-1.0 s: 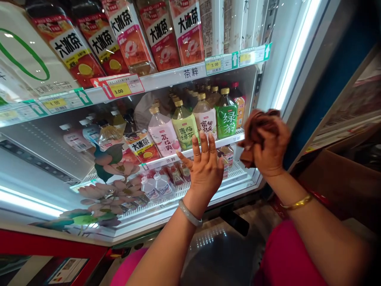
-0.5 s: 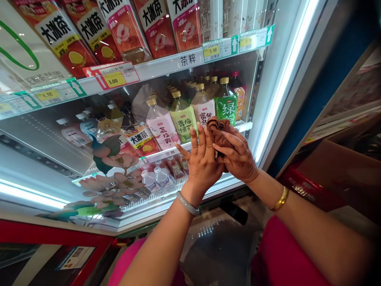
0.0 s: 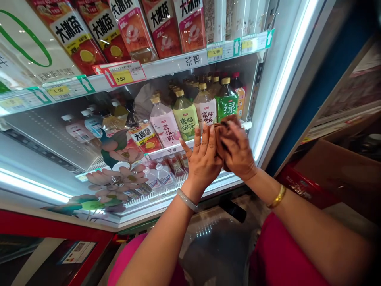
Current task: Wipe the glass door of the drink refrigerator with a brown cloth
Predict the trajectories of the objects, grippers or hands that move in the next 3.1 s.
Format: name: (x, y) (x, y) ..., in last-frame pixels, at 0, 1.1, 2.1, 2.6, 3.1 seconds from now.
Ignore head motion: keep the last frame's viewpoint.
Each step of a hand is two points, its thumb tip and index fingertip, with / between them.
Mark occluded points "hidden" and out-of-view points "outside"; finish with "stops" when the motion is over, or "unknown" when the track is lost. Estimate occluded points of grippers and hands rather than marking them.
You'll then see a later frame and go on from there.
brown cloth: (225, 138) (218, 142) (201, 151) (192, 155) (193, 154)
left hand: (216, 150)/(212, 129) (199, 164)/(195, 145) (201, 160)/(198, 145) (194, 157)/(187, 142) (193, 156)/(192, 143)
right hand: (221, 145)/(219, 135) (220, 152)/(214, 144) (213, 159)/(208, 141) (211, 155)/(203, 143) (210, 155)/(204, 142)

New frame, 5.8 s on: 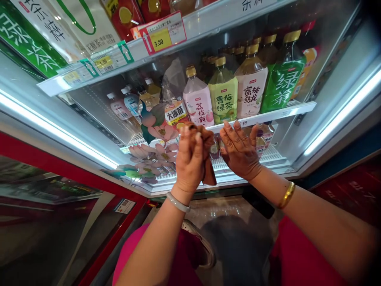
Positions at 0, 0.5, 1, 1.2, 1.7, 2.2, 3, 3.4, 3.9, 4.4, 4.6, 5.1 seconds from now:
brown cloth: hidden (210, 137) (256, 127) (287, 120) (311, 118) (308, 116) (340, 114) outside outside outside outside (380, 130)
right hand: (221, 146)/(220, 129) (233, 140)/(222, 128) (272, 127)/(268, 109) (282, 125)/(280, 103) (300, 120)/(309, 93) (297, 121)/(316, 96) (324, 105)/(334, 76) (350, 96)/(369, 59) (369, 93)/outside outside outside (376, 97)/outside

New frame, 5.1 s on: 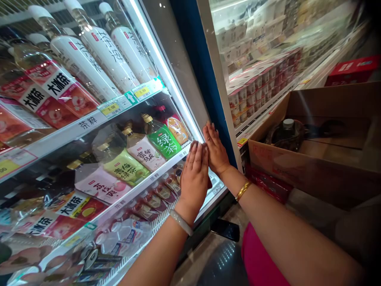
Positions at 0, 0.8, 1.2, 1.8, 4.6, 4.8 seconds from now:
brown cloth: (205, 168) (211, 176) (211, 185) (213, 192) (224, 189) (224, 180)
left hand: (205, 166)/(210, 147) (207, 163)/(211, 146) (207, 170)/(211, 153) (211, 184)/(215, 168) (226, 176)/(231, 161) (227, 179)/(230, 163)
right hand: (205, 144)/(204, 126) (209, 150)/(206, 135) (216, 157)/(209, 141) (215, 160)/(211, 143) unknown

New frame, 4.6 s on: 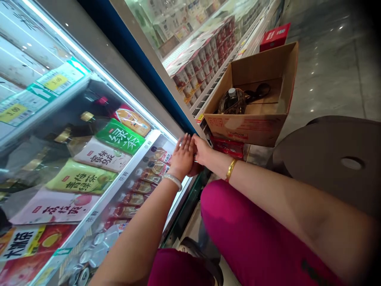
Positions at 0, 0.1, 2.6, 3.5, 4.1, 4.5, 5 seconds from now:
brown cloth: (193, 165) (191, 158) (194, 149) (196, 151) (193, 148) (192, 154) (191, 161)
left hand: (192, 154)/(193, 140) (193, 156)/(193, 141) (188, 160)/(196, 148) (186, 159)/(191, 145) (185, 159)/(189, 145) (184, 169)/(185, 156) (183, 180)/(186, 166)

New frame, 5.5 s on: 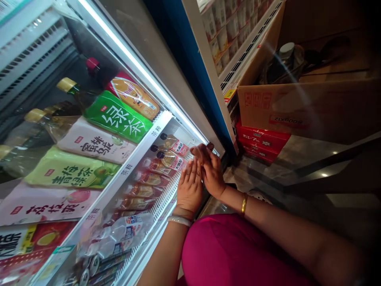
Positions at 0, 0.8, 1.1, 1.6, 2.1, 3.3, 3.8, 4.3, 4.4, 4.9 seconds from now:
brown cloth: (202, 154) (202, 166) (201, 179) (200, 174) (188, 167) (147, 184) (125, 167) (127, 162) (112, 168) (79, 200)
left hand: (197, 179)/(200, 163) (195, 194)/(189, 181) (196, 194)/(188, 181) (191, 193)/(184, 179) (187, 194)/(176, 180) (148, 209)/(125, 200) (131, 206)/(75, 212) (134, 204)/(88, 197) (133, 204)/(85, 199) (128, 208)/(66, 213)
right hand: (203, 167)/(200, 158) (199, 177)/(197, 171) (199, 181)/(195, 177) (200, 180)/(193, 176) (191, 180)/(183, 177) (159, 180)/(149, 192) (140, 177)/(114, 185) (142, 169)/(110, 177) (135, 183)/(107, 191) (117, 198)/(50, 229)

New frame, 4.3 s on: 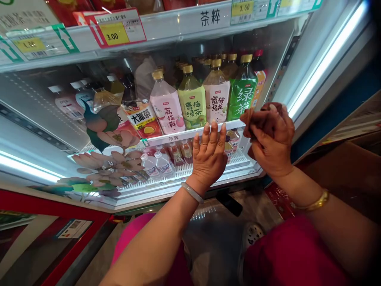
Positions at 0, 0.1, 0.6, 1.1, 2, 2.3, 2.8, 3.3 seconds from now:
brown cloth: (261, 125) (246, 121) (232, 123) (222, 118) (234, 101) (223, 124) (214, 127) (206, 125)
left hand: (220, 151)/(223, 125) (220, 150)/(221, 125) (219, 150)/(217, 124) (213, 149)/(213, 124) (205, 142)/(201, 111) (196, 137)/(186, 106) (192, 137)/(184, 108) (180, 147)/(169, 120)
right hand: (252, 135)/(246, 125) (239, 140)/(231, 130) (232, 139)/(226, 126) (227, 136)/(218, 122) (226, 128)/(216, 107) (226, 132)/(214, 128) (219, 137)/(206, 133) (209, 138)/(198, 127)

